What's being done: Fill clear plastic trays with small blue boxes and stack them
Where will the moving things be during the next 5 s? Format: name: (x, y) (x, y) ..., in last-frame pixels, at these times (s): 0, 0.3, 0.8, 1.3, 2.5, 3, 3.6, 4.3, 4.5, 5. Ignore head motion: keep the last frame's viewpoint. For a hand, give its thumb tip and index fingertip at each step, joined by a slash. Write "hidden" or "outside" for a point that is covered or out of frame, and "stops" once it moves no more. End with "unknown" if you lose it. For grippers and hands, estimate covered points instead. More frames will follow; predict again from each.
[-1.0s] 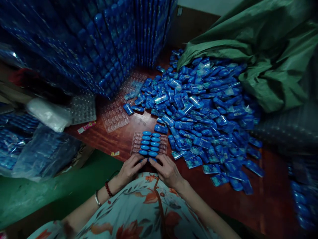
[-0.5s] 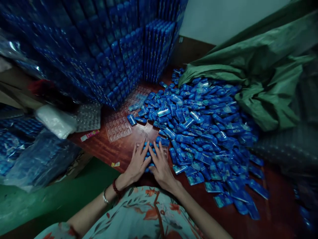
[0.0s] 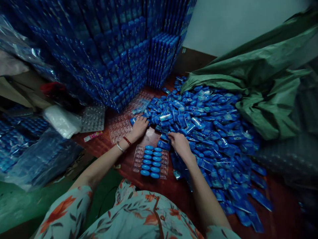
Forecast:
small blue box: (143, 123) (142, 129) (135, 138) (134, 143) (137, 148) (139, 148) stops
small blue box: hidden hidden hidden (157, 134) (172, 156) (168, 159) (165, 155) (168, 155) stops
small blue box: hidden hidden hidden hidden (153, 137) (153, 137) (153, 137) (153, 136) (151, 132) (131, 154)
left hand: (146, 124)/(147, 125) (142, 129)/(141, 122) (135, 138)/(133, 132) (134, 145)/(135, 139) (133, 154)/(142, 149) (133, 151)/(141, 147) (136, 150)/(141, 150) (152, 138)/(151, 132) (148, 134)/(150, 129) (126, 157)/(129, 153)
right hand: (170, 137)/(166, 136) (173, 135)/(170, 132) (162, 140)/(156, 137) (154, 136)/(157, 128) (172, 158)/(171, 151) (174, 164)/(168, 157) (168, 154)/(166, 155) (164, 144)/(161, 141) (163, 145)/(157, 139) (168, 141)/(166, 134)

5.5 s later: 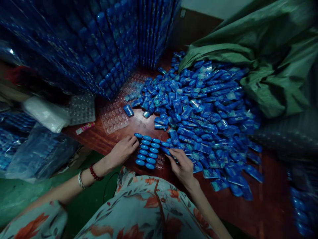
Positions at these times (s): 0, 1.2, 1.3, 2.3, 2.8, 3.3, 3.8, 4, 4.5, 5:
clear plastic tray: (148, 153) (151, 154) (150, 154) (155, 148) (153, 151) stops
small blue box: (166, 151) (167, 143) stops
small blue box: hidden hidden hidden hidden hidden hidden (145, 115) (133, 119) (122, 148) (139, 147)
small blue box: hidden hidden hidden hidden hidden hidden (178, 136) (184, 139) (175, 152) (168, 150)
left hand: (132, 145)/(137, 144) (159, 153)/(160, 138) (158, 152)/(159, 138) (162, 148)/(162, 134) (155, 140)/(157, 131) (158, 122)/(168, 119) (142, 123)/(146, 108) (136, 125)/(135, 112) (121, 145)/(118, 140) (133, 155)/(141, 149)
right hand: (170, 156)/(166, 152) (168, 129)/(169, 130) (166, 127)/(168, 128) unknown

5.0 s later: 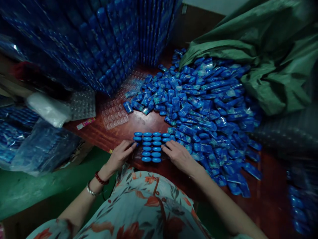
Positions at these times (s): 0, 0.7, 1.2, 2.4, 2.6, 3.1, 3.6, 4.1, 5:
clear plastic tray: (152, 147) (152, 147) (152, 147) (152, 147) (152, 147) (149, 141) stops
small blue box: (136, 139) (136, 131) stops
small blue box: (128, 108) (128, 108) (131, 108) (130, 144) (135, 134) stops
small blue box: hidden (187, 137) (181, 142) (164, 144) (164, 145) (162, 143) stops
small blue box: hidden hidden hidden hidden hidden (155, 114) (187, 127) (164, 149) (161, 149)
left hand: (132, 150)/(139, 144) (130, 116)/(128, 109) (129, 111)/(131, 102) (128, 150)/(131, 143) (132, 148)/(140, 142) (129, 140)/(136, 136) (132, 144)/(135, 144) (128, 143)/(134, 138) (144, 120)/(145, 116)
right hand: (167, 149)/(161, 149) (184, 138)/(182, 134) (179, 145)/(176, 136) (165, 148)/(163, 141) (165, 136)/(163, 135) (157, 118)/(154, 113) (183, 130)/(185, 122) (169, 154)/(164, 149) (178, 140)/(175, 133)

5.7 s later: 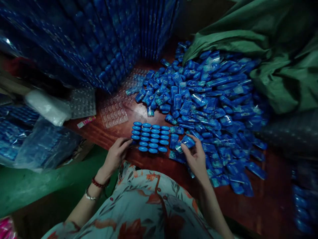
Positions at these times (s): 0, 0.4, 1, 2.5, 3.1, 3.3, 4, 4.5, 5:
clear plastic tray: (150, 138) (150, 138) (150, 138) (149, 128) (152, 134) stops
small blue box: (132, 141) (133, 142) (134, 140) (134, 133) hidden hidden hidden hidden hidden
small blue box: (185, 144) (177, 153) (168, 155) (163, 140) (164, 146) (165, 147) (165, 148) (165, 148) (162, 148)
small blue box: hidden hidden hidden hidden (156, 99) (156, 101) (144, 127) (140, 164) (135, 140)
left hand: (127, 146)/(133, 142) (127, 145)/(135, 144) (127, 142)/(132, 145) (134, 138)/(141, 138) (156, 106)/(156, 99) (154, 103)/(157, 99) (140, 130)/(140, 127) (130, 170)/(141, 161) (128, 147)/(138, 143)
right hand: (183, 144)/(187, 136) (180, 150)/(180, 145) (172, 158)/(169, 152) (166, 143)/(160, 143) (160, 152)/(160, 143) (165, 151)/(167, 141) (173, 145)/(171, 135) (144, 158)/(140, 155) (166, 155)/(162, 151)

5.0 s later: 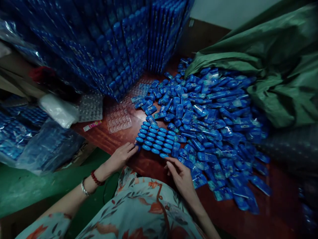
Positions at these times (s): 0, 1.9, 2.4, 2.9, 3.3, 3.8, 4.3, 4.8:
clear plastic tray: (155, 140) outside outside outside stops
clear plastic tray: hidden hidden hidden (115, 112) (129, 107) (153, 153) (161, 147) (164, 158)
left hand: (131, 152)/(140, 148) outside/(165, 2) outside (151, 91)/(147, 82) (144, 104)/(151, 94) (150, 176)/(154, 160) (163, 157)/(165, 144) (173, 131)/(173, 127)

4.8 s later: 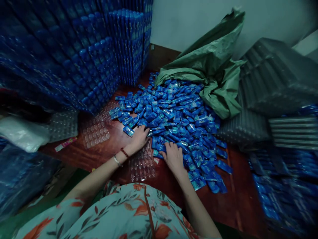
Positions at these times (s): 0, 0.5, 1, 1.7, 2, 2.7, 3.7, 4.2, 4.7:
small blue box: hidden (141, 130) (147, 134) (129, 147) (128, 157) (124, 159) (134, 152) (135, 143) (134, 144)
small blue box: hidden (163, 148) (163, 156) (156, 151) (151, 171) (144, 169) (148, 148) (150, 145) (153, 151)
left hand: (149, 135)/(149, 132) (139, 134)/(145, 132) (145, 137)/(149, 133) (128, 147)/(128, 142) (124, 159)/(128, 153) (122, 159)/(123, 153) (128, 159)/(132, 152) (130, 144)/(139, 144) (134, 143)/(138, 137)
right hand: (162, 150)/(165, 146) (160, 151)/(162, 145) (165, 150)/(164, 148) (158, 151)/(159, 151) (152, 165)/(150, 164) (145, 162)/(144, 159) (150, 148)/(151, 144) (153, 146)/(154, 142) (155, 153)/(155, 147)

